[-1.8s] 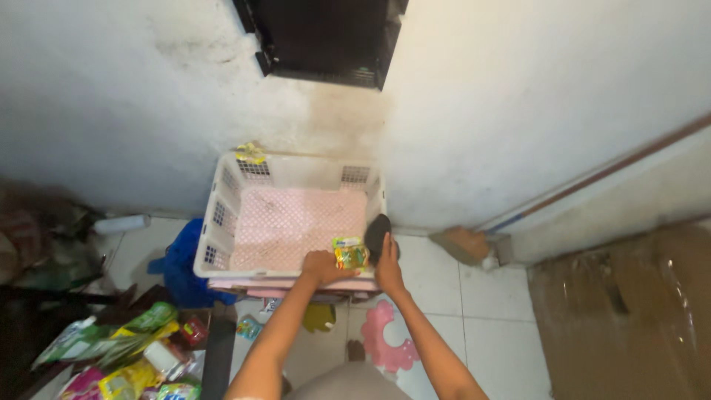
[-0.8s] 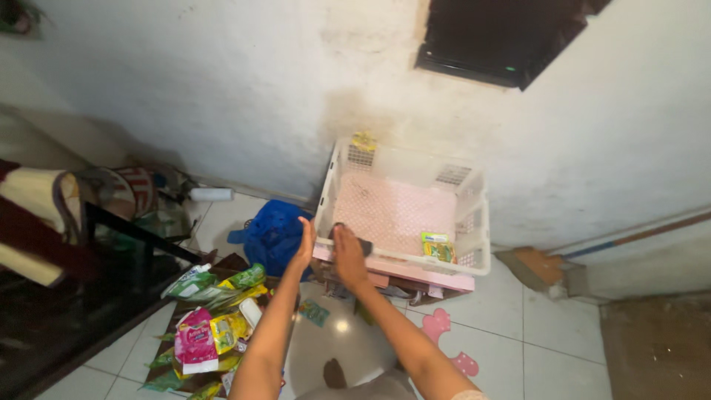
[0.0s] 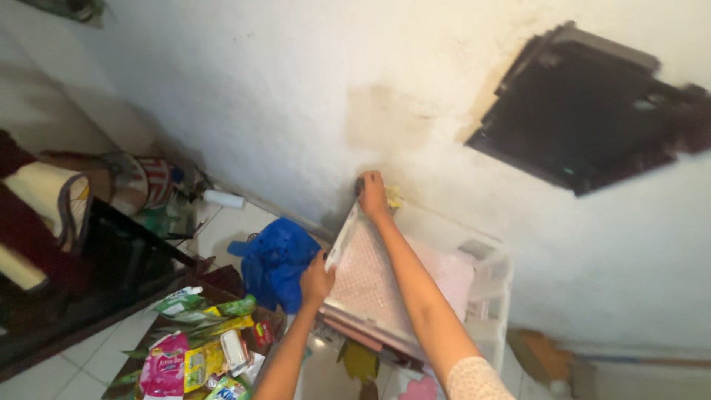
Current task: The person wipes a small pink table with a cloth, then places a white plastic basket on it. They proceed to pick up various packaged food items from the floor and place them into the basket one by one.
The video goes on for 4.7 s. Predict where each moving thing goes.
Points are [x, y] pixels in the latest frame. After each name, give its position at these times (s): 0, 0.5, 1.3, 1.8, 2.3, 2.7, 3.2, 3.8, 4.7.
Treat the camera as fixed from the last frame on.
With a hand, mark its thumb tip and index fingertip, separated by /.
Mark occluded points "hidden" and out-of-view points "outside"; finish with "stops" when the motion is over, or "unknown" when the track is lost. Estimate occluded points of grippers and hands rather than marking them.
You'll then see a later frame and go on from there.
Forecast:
white plastic basket: [413, 278] [422, 274] [426, 271] [420, 274] [423, 275] [422, 282] [421, 294] stops
black cloth: [361, 186] [344, 232] [402, 205] [457, 236] [480, 283] [470, 276] [455, 290] stops
white and green Royale pouch: [178, 301] [178, 301] [178, 301] [178, 301] [178, 301] [178, 301] [178, 301] [178, 301] [183, 285]
left hand: [336, 264]/[323, 247] [320, 255]/[298, 240] [346, 250]/[339, 237] [345, 252]/[336, 242] [346, 250]/[337, 239] [349, 253]/[339, 241] [297, 282]/[276, 267] [169, 386]/[138, 382] [133, 377]/[115, 368]
right hand: [364, 190]/[361, 176] [332, 266]/[324, 251] [411, 212]/[409, 192] [468, 240]/[469, 225] [490, 285]/[494, 272] [479, 286]/[487, 263] [377, 248]/[383, 230] [225, 304]/[214, 285] [190, 267]/[191, 267]

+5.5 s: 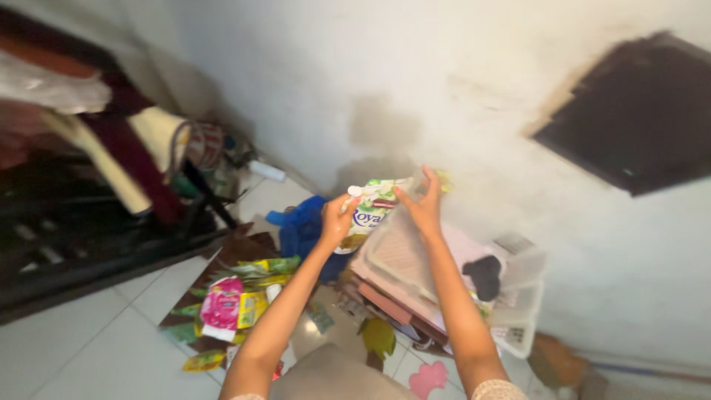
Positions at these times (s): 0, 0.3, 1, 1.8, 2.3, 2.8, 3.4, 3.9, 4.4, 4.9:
white and green Royale pouch: [369, 213] [439, 210] [440, 199] [436, 205] stops
white Trika pouch: [356, 309] [356, 309] [356, 309] [356, 309] [356, 309] [356, 309] [356, 309] [365, 307] [354, 318] [339, 319]
teal Ekonomi pouch: [320, 319] [320, 319] [320, 319] [320, 319] [320, 319] [320, 319] [320, 319] [325, 338] [329, 338] [326, 346]
left hand: [358, 200]/[356, 197] [421, 195]/[421, 191] [430, 185]/[423, 168] [300, 281]/[297, 269] [291, 361]/[289, 347] [336, 342]/[326, 332] [343, 330]/[344, 309] [343, 339]/[342, 336] [334, 320]/[329, 320] [315, 310]/[324, 311]
right hand: [401, 188]/[415, 172] [466, 202]/[473, 204] [459, 201]/[467, 194] [379, 250]/[389, 230] [368, 328]/[371, 301] [377, 327]/[376, 308] [376, 326]/[365, 300] [376, 312]/[367, 296] [357, 307]/[354, 300] [350, 314]/[346, 301]

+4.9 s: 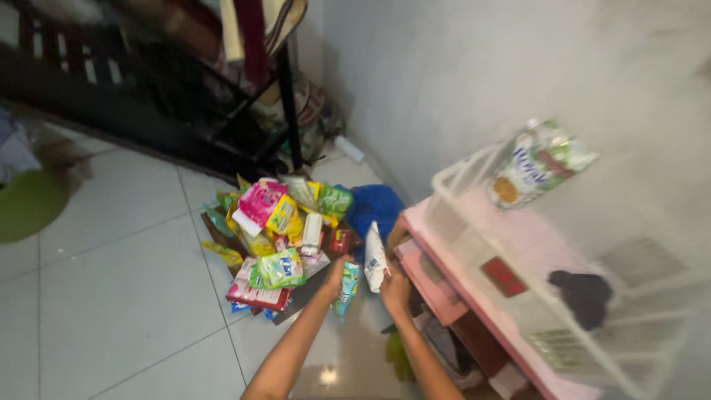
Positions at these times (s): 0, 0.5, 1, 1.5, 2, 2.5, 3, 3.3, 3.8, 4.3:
white Trika pouch: [375, 258] [517, 250] [663, 289] [569, 171] [539, 162] [533, 186] stops
teal Ekonomi pouch: [348, 287] [459, 274] [578, 292] [514, 132] [527, 102] [588, 91] [627, 116] [632, 121] [605, 140] [607, 128]
left hand: [349, 252]/[357, 258] [454, 231]/[454, 228] [555, 243]/[549, 247] [488, 115]/[490, 147] [500, 117]/[498, 117] [538, 96]/[535, 100] [570, 114]/[556, 117] [567, 119]/[554, 128] [519, 164]/[518, 168] [509, 174]/[509, 176]
right hand: [386, 271]/[386, 256] [492, 296]/[531, 250] [620, 245]/[610, 244] [571, 178]/[567, 182] [546, 160]/[538, 160] [571, 149]/[575, 150] [621, 159]/[624, 174] [646, 155]/[638, 158] [633, 130]/[649, 130] [593, 142]/[608, 142]

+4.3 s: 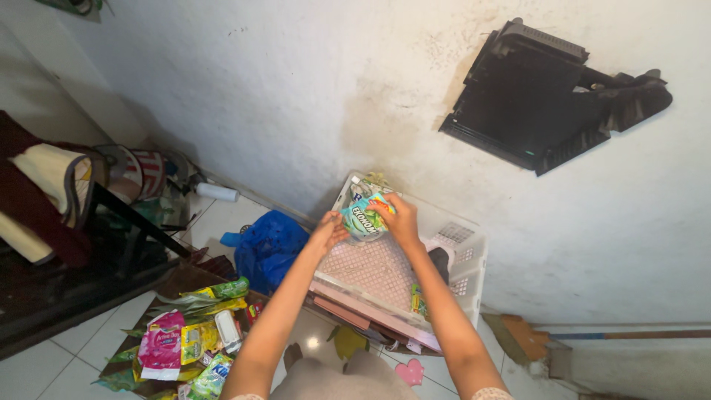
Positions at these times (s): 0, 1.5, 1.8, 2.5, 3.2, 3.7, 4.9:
white and green Royale pouch: [364, 190] [364, 190] [364, 190] [364, 190] [364, 190] [364, 190] [370, 209]
teal Ekonomi pouch: [366, 217] [346, 244] stops
pink pouch: [162, 343] [162, 343] [162, 343] [162, 343] [172, 346] [132, 337] [394, 184]
left hand: [342, 214]/[342, 214] [251, 282]/[257, 277] [216, 333]/[222, 323] [122, 398]/[132, 385] outside [120, 357]/[102, 357] [361, 201]/[363, 196]
right hand: [370, 206]/[379, 201] [327, 224]/[325, 212] [277, 244]/[271, 235] [203, 305]/[189, 299] [161, 344]/[170, 336] [145, 328]/[143, 328] [399, 196]/[410, 183]

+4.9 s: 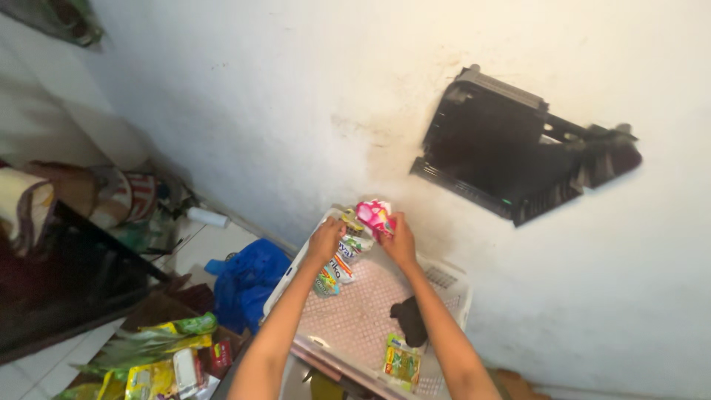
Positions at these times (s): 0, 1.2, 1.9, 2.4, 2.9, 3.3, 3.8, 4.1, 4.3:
white and green Royale pouch: [353, 241] [353, 240] [359, 216] stops
white Trika pouch: [338, 267] [345, 261] [337, 241] stops
teal Ekonomi pouch: [327, 283] [348, 272] [340, 265] [334, 260] stops
pink pouch: [375, 217] [355, 221] hidden hidden hidden hidden hidden hidden hidden
stack of clear and green flat packets: [136, 348] [136, 348] [136, 348] [136, 348] [136, 348] [123, 334] [133, 329] [55, 343] [53, 374]
left hand: [342, 233]/[344, 228] [348, 243]/[351, 247] [268, 255]/[280, 251] [122, 347]/[137, 334] [115, 364]/[126, 356] [120, 364]/[132, 355] [123, 368]/[136, 357] [108, 350]/[111, 351] [108, 358]/[98, 356]
right hand: [381, 230]/[391, 216] [368, 240]/[367, 239] [305, 230]/[315, 218] [187, 304]/[171, 279] [189, 323]/[174, 301] [172, 326]/[161, 313] [170, 319]/[170, 314] [123, 333]/[118, 331] [107, 363]/[102, 357]

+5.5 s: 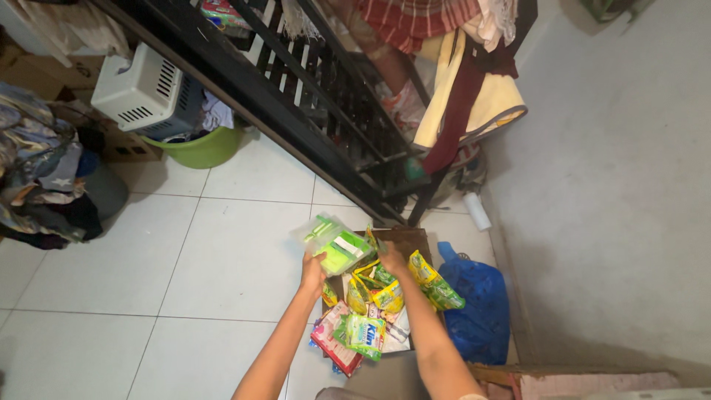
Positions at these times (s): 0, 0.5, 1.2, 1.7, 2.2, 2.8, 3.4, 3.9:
stack of clear and green flat packets: [336, 244] [334, 246] [470, 308] outside outside outside outside outside
left hand: [326, 253]/[321, 239] [324, 254]/[320, 240] [442, 274]/[454, 273] outside outside outside outside outside
right hand: [375, 247]/[383, 237] [396, 247]/[394, 247] [478, 286]/[475, 260] outside outside outside outside outside

